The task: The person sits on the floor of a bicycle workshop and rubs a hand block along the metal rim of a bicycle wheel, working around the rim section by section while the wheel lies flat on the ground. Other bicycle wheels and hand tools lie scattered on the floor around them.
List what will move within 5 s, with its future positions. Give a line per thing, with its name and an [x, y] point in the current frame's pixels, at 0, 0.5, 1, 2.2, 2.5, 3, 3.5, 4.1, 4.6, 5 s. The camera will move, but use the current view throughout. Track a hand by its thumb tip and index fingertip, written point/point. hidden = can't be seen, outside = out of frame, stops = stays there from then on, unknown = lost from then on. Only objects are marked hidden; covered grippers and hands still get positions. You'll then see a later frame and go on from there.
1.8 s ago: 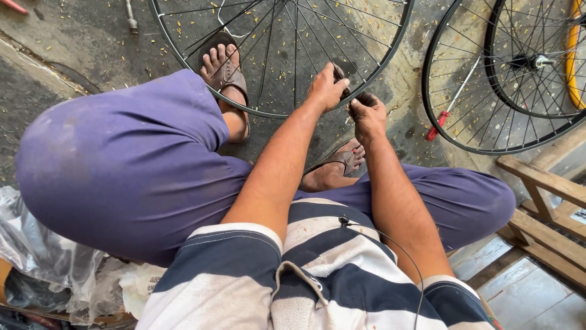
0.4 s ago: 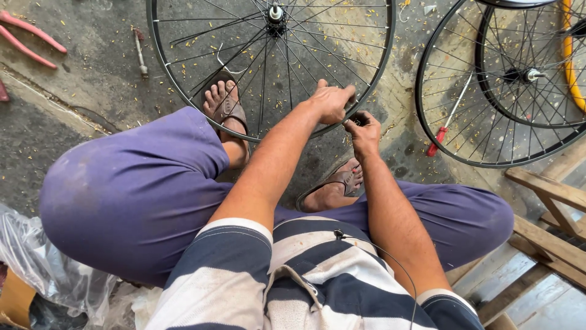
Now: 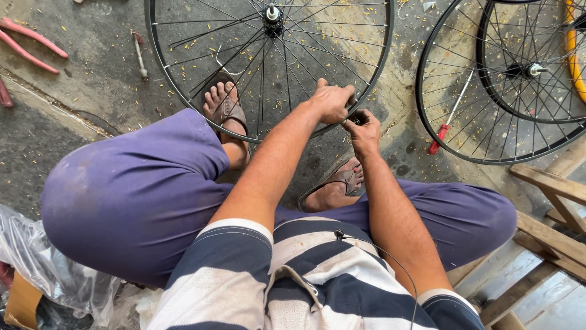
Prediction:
black spoked bicycle wheel: [273, 24] [272, 24] [272, 26] [274, 38] [274, 43] [274, 48] [274, 49] [274, 42] [273, 31] [272, 31]
left hand: [342, 111]/[348, 102] [341, 110]/[348, 103] [341, 113]/[346, 106] [320, 115]/[311, 109] [341, 102]/[334, 98] [343, 103]/[337, 98] [342, 103]/[336, 100] [344, 109]/[336, 99] [341, 110]/[333, 95] [341, 109]/[328, 97]
right hand: [341, 119]/[346, 113] [351, 118]/[351, 109] [348, 115]/[351, 110] [349, 113]/[351, 107] [342, 122]/[345, 118] [346, 117]/[359, 113] [344, 118]/[356, 115] [342, 115]/[349, 113] stops

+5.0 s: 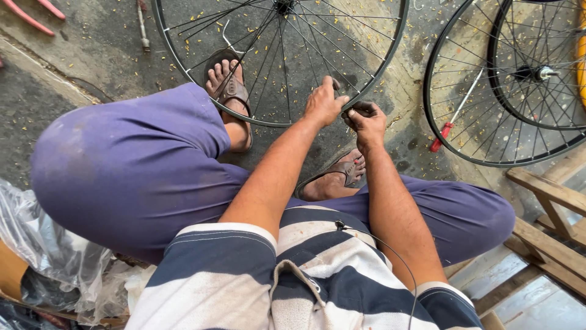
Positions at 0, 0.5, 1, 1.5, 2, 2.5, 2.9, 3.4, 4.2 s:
black spoked bicycle wheel: [283, 11] outside outside outside outside outside outside [284, 9] [284, 25]
left hand: [346, 99]/[334, 86] [345, 95]/[333, 83] [345, 97]/[336, 82] [345, 86]/[328, 79] [301, 30]/[298, 24] [282, 58]/[272, 28] [313, 91]/[304, 83] [320, 91]/[310, 84] [341, 92]/[329, 84]
right hand: [350, 108]/[355, 102] [349, 107]/[354, 100] [344, 108]/[343, 103] [345, 103]/[346, 98] [348, 98]/[348, 94] [347, 93]/[348, 90] [349, 95]/[353, 94] [346, 103]/[350, 101] [344, 108]/[349, 103]

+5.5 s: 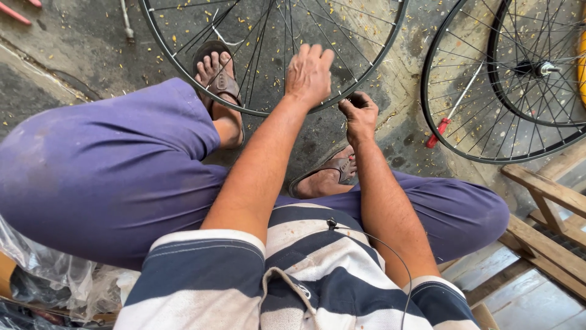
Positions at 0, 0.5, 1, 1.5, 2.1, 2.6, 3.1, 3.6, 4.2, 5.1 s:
black spoked bicycle wheel: [277, 7] outside outside outside outside outside outside outside outside outside
left hand: [327, 72]/[327, 61] [318, 100]/[323, 98] [323, 94]/[330, 96] [324, 92]/[332, 96] [325, 92]/[332, 96] [325, 97]/[329, 96] [327, 85]/[328, 79] [328, 80]/[326, 78] [326, 81]/[326, 80] [328, 89]/[326, 87]
right hand: [339, 100]/[344, 95] [338, 101]/[340, 97] [335, 101]/[336, 97] [335, 102]/[336, 101] [333, 103]/[335, 100] [335, 101]/[337, 98] [330, 90]/[333, 89] [329, 88]/[330, 85] [335, 83]/[339, 79] [335, 91]/[337, 85]

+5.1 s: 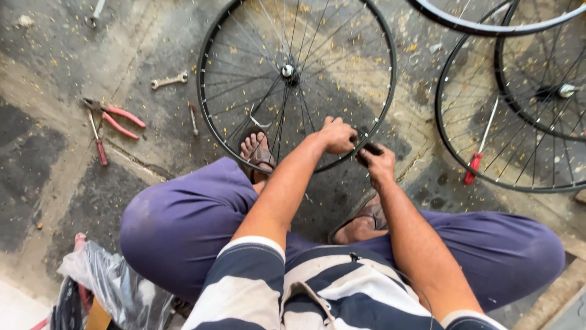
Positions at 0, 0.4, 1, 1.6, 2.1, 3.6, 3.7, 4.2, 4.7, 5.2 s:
black spoked bicycle wheel: [291, 77] [291, 78] [292, 76] [294, 76] [300, 88] [297, 73] stops
left hand: [353, 147]/[352, 145] [353, 148]/[351, 146] [315, 133]/[304, 128] [334, 150]/[329, 147] [357, 143]/[352, 138] [364, 140]/[355, 127] [364, 139]/[351, 127] [361, 140]/[351, 128] [366, 136]/[359, 123] [368, 136]/[355, 124]
right hand: [360, 147]/[361, 142] [360, 149]/[360, 144] [359, 147]/[360, 142] [367, 142]/[369, 142] [368, 157]/[369, 153] [365, 151]/[369, 146] [364, 150]/[369, 145] [363, 149]/[367, 141] [368, 145]/[372, 138] [384, 131]/[376, 136]

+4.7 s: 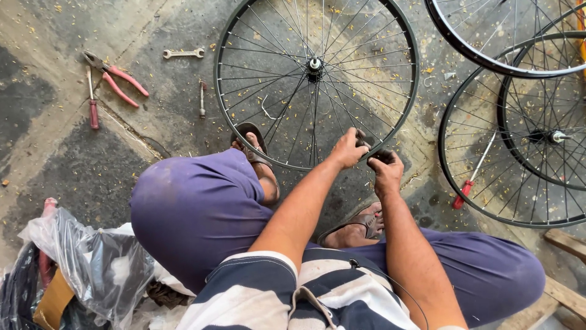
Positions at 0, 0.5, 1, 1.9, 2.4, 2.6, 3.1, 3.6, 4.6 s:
black spoked bicycle wheel: [315, 71] [316, 72] [331, 82] stops
left hand: [371, 147]/[365, 134] [372, 147]/[361, 134] [353, 129]/[342, 119] [341, 124]/[342, 131] [304, 133]/[303, 131] [307, 134]/[302, 133] [322, 123]/[314, 124] [311, 118]/[303, 114] [317, 141]/[316, 138]
right hand: [370, 157]/[375, 150] [389, 145]/[380, 149] [407, 146]/[396, 154] [375, 156]/[386, 154] [372, 155]/[384, 153] [372, 156]/[384, 154] [372, 161]/[384, 159] [373, 160]/[385, 158] [372, 152]/[383, 157]

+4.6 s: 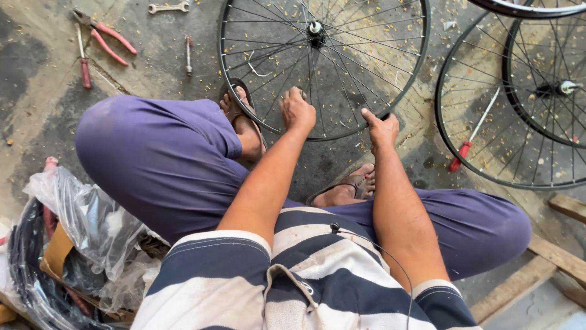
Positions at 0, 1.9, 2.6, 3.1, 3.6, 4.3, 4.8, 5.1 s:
black spoked bicycle wheel: [317, 36] [308, 39] [311, 44] [310, 56] [312, 51] [313, 45] stops
left hand: [305, 98]/[303, 95] [350, 121]/[340, 113] [361, 122]/[354, 113] [363, 124]/[356, 115] [362, 122]/[354, 115] [363, 129]/[367, 121] stops
right hand: [363, 109]/[375, 115] [251, 221]/[245, 202] [370, 140]/[372, 136] [365, 138]/[369, 134] [365, 136]/[370, 133] [363, 137]/[366, 134] stops

